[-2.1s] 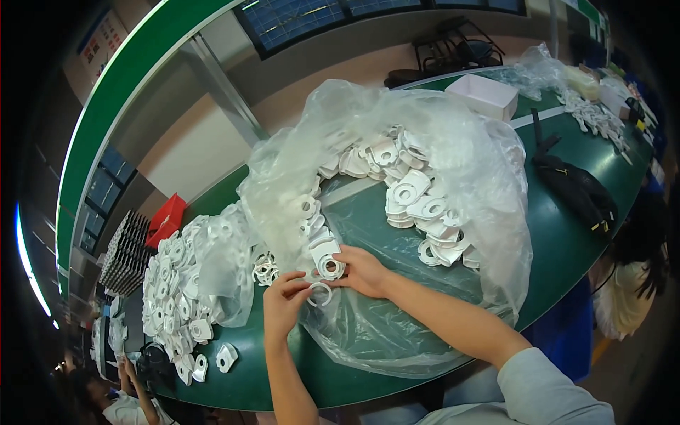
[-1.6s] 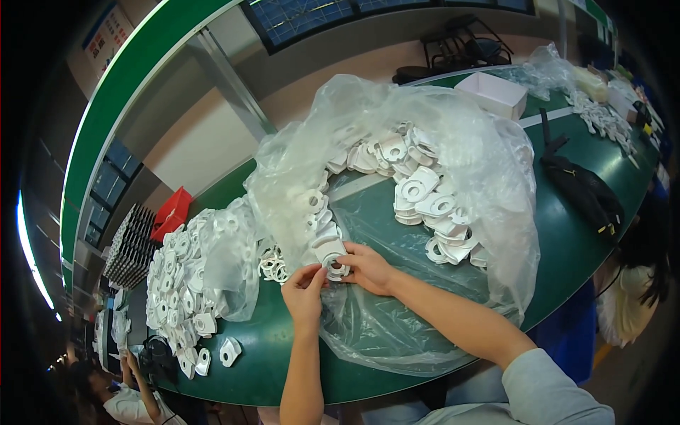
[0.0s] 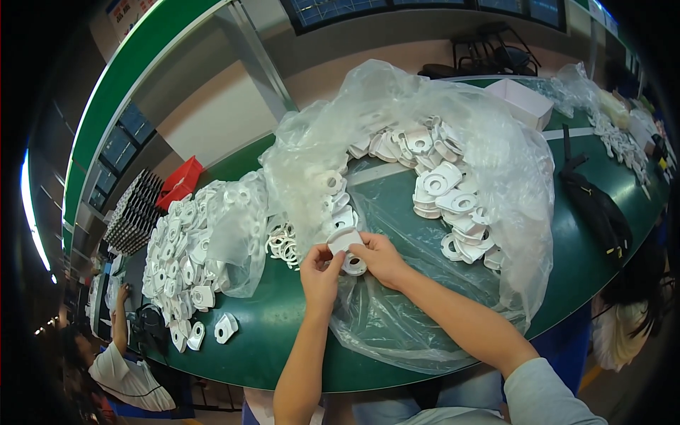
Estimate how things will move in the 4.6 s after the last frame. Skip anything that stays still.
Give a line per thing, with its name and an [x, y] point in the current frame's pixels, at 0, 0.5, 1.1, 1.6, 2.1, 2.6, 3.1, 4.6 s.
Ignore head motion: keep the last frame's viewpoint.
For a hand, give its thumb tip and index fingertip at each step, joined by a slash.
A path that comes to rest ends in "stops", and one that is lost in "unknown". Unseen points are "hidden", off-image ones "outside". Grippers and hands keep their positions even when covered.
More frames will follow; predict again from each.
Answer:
white plastic housing with round hole: [347, 250] [354, 239] [354, 238] [350, 238] [349, 238] [343, 240] [350, 252] [341, 262]
left hand: [341, 252]/[336, 248] [361, 265]/[341, 233] [365, 262]/[339, 230] [350, 262]/[350, 239] [354, 261]/[350, 242] [340, 253]/[339, 245] [340, 265]/[339, 256] [324, 249]/[321, 241]
right hand: [350, 247]/[339, 243] [360, 234]/[348, 231] [361, 231]/[349, 230] [353, 234]/[344, 233] [352, 235]/[343, 235] [350, 239]/[344, 234] [348, 259]/[346, 236] [344, 259]/[339, 251]

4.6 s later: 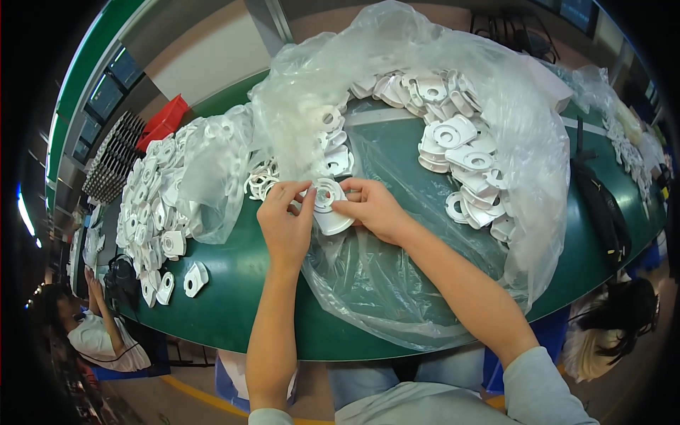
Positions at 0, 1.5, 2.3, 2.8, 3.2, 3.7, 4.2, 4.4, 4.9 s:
white plastic housing with round hole: [330, 208] [338, 204] [336, 202] [340, 216] [345, 216] [342, 222] [336, 197] [334, 196] [342, 194]
thin white retaining ring: [323, 197] [333, 193] [329, 194] [334, 208] [338, 209] [337, 216] [336, 206] [336, 202] [335, 191]
left hand: [313, 192]/[310, 182] [316, 196]/[319, 185] [315, 195]/[318, 191] [323, 199]/[323, 191] [326, 201]/[327, 192] [323, 206]/[325, 200] [325, 202]/[324, 193] [326, 203]/[321, 193] [336, 208]/[326, 180]
right hand: [334, 205]/[329, 196] [336, 208]/[333, 191] [337, 197]/[330, 185] [338, 195]/[332, 201] [345, 184]/[337, 203] [337, 196]/[337, 206] [344, 203]/[340, 193] [342, 198]/[334, 194] [348, 203]/[337, 182]

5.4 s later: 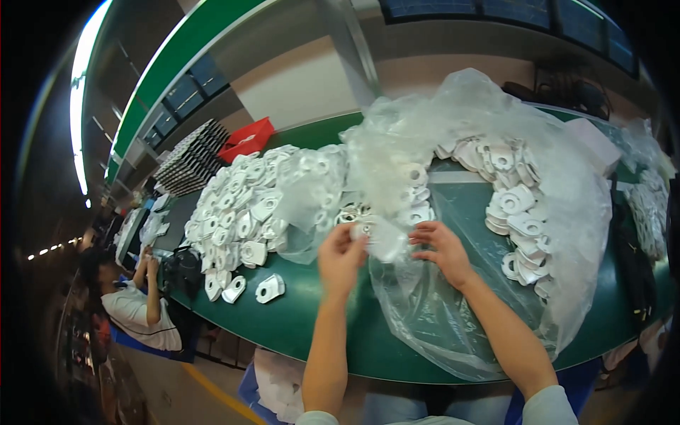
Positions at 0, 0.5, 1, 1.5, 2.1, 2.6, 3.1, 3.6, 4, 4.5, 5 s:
white plastic housing with round hole: [382, 239] [220, 225] hidden hidden hidden hidden hidden hidden hidden hidden hidden
white plastic housing with round hole: hidden hidden hidden hidden [496, 167] [408, 261] [406, 246] [403, 245] [415, 243] [401, 250] [403, 255]
white plastic round washer: hidden hidden hidden hidden hidden hidden hidden [276, 235] [401, 232] [390, 248] [392, 253]
left hand: [361, 240]/[357, 231] [219, 226]/[217, 222] [352, 239]/[346, 229] [290, 241]/[291, 234] [314, 203]/[309, 189] [330, 194]/[321, 178] [323, 249]/[310, 234] [287, 237]/[283, 232] [397, 234]/[403, 220] [389, 245]/[390, 234] [393, 252]/[391, 243]
right hand: [428, 238]/[417, 231] [427, 234]/[412, 242] [417, 238]/[408, 245] [500, 169]/[499, 162] [497, 152]/[494, 149] [420, 247]/[417, 243] [410, 246]/[405, 233] [404, 256]/[402, 231] [420, 236]/[406, 235] [406, 247]/[393, 247] [403, 252]/[404, 249]

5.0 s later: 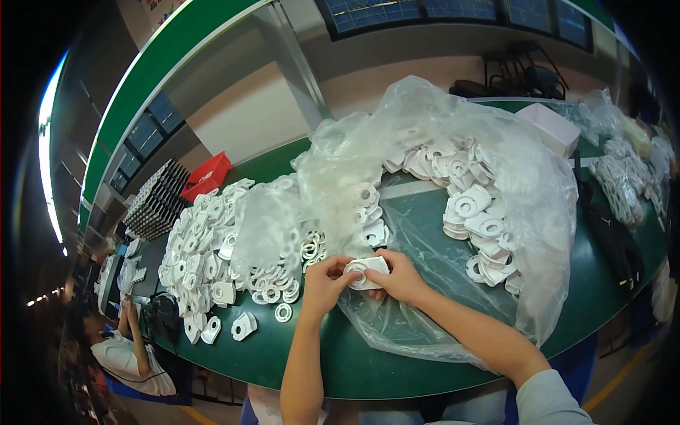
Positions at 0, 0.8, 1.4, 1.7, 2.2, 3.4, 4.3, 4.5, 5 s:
white plastic housing with round hole: [367, 273] [367, 267] [364, 266] [360, 269] [363, 269] [371, 266] [372, 268] [375, 271] [383, 279]
white plastic round washer: [356, 273] [358, 266] [356, 266] [351, 270] [353, 272] [368, 259] [367, 260] [370, 262] [373, 265]
thin white retaining ring: hidden hidden [310, 254] [344, 268] [351, 271] [365, 258] [366, 259] [369, 259] hidden
left hand: [356, 272]/[354, 263] [296, 262]/[296, 261] [300, 251]/[304, 248] [343, 262]/[343, 260] [348, 262]/[345, 259] [359, 271]/[355, 255] [353, 264]/[354, 256] [360, 262]/[361, 251] [367, 265]/[367, 261]
right hand: [366, 271]/[367, 268] [375, 256]/[369, 258] [371, 262]/[367, 259] [371, 273]/[364, 262] [366, 275]/[363, 264] [370, 262]/[363, 260] [373, 255]/[367, 259] [375, 256]/[369, 261] [378, 260]/[378, 271]

